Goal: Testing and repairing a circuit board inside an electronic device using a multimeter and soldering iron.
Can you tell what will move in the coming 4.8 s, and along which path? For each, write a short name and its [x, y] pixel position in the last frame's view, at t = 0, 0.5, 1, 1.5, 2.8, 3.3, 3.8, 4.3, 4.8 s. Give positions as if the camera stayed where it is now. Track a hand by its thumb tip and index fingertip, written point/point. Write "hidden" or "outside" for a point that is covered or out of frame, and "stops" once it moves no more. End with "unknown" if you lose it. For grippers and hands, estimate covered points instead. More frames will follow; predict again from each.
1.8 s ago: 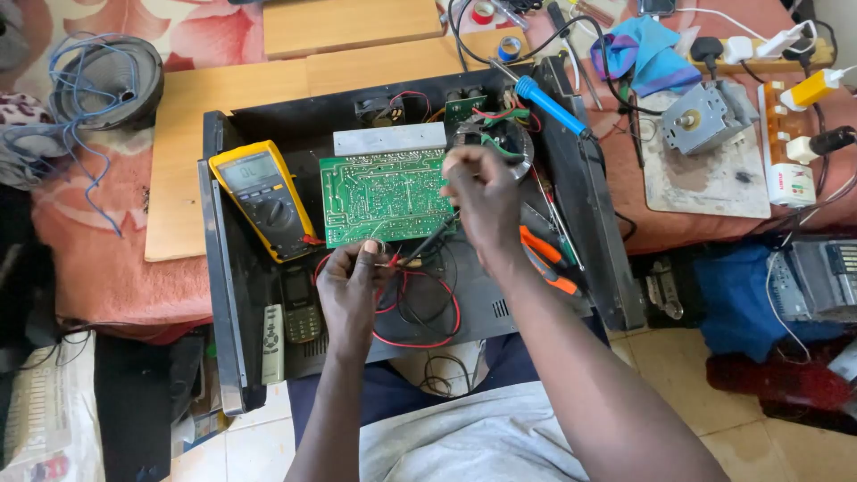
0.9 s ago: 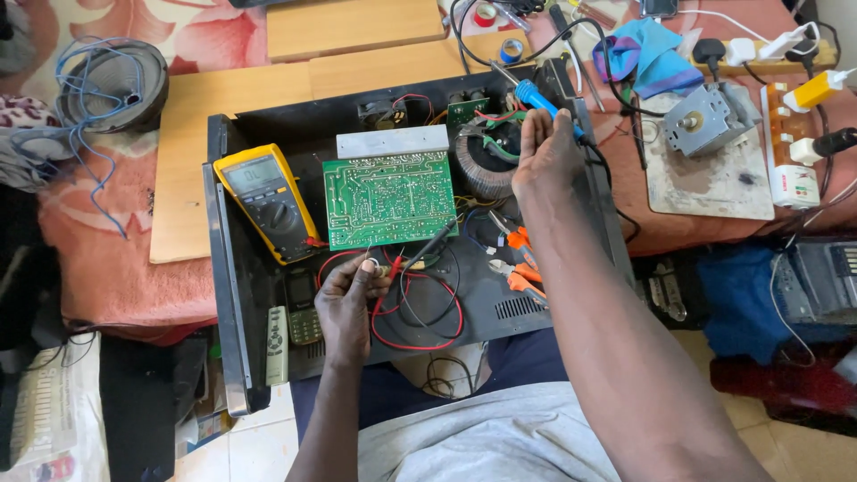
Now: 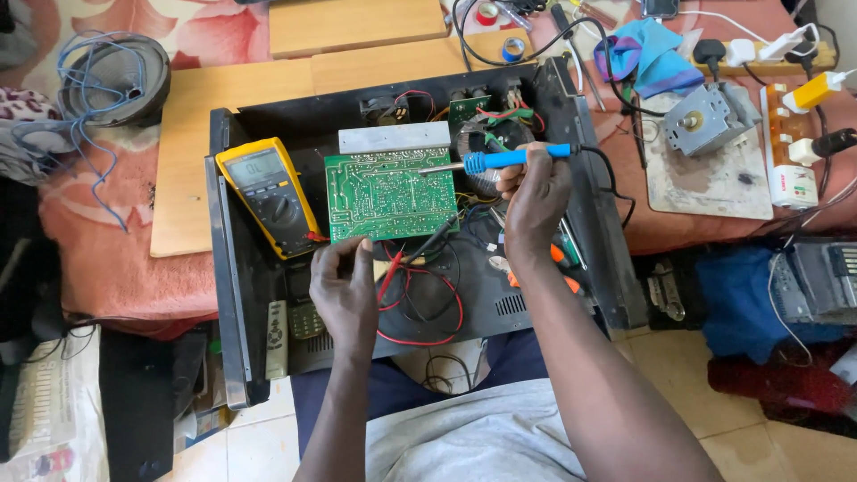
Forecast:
blue soldering iron: [498, 161] [490, 168] [484, 176] [472, 182] [465, 185] [458, 185] [457, 189] [450, 176] [450, 185]
thin solder wire: [367, 240] [370, 200] [372, 208] [375, 204] stops
left hand: [366, 242]/[361, 239] [370, 205]/[368, 203] [371, 213]/[371, 214] [373, 209]/[371, 209] [379, 213]/[377, 209] stops
right hand: [536, 148]/[512, 157] [526, 156]/[508, 162] [516, 166]/[501, 169] [497, 175]/[487, 175] [490, 178]/[483, 177] [482, 179]/[475, 177] [483, 174]/[478, 179] [464, 174]/[466, 169] [464, 178]/[464, 178]

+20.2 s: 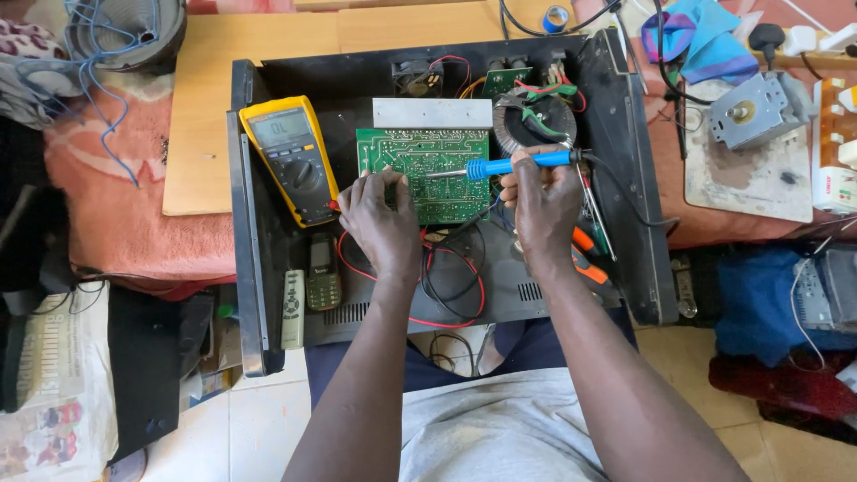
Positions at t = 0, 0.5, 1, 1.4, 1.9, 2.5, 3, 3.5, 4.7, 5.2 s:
blue soldering iron: [501, 166] [548, 144] [550, 125] [536, 126] [534, 125] [532, 127] [529, 129] [532, 130] [517, 163] [521, 163]
right hand: [520, 158]/[514, 157] [576, 142]/[568, 141] [573, 143]/[571, 122] [563, 140]/[555, 124] [562, 140]/[555, 125] [558, 139]/[552, 126] [559, 143]/[550, 130] [567, 142]/[555, 132] [557, 153]/[525, 166] [551, 157]/[543, 159]

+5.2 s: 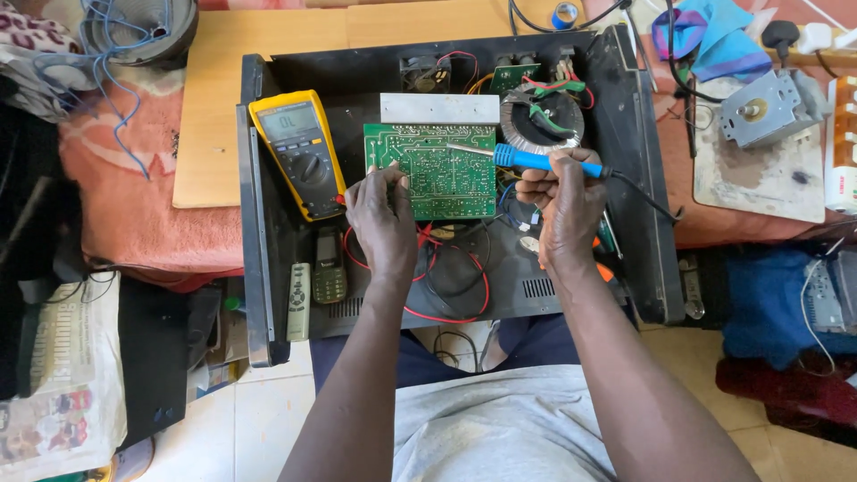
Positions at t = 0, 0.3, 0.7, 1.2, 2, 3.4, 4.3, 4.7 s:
right hand: [557, 153]/[550, 156] [549, 152]/[535, 147] [533, 148]/[518, 154] [535, 158]/[530, 163] [539, 162]/[532, 174] stops

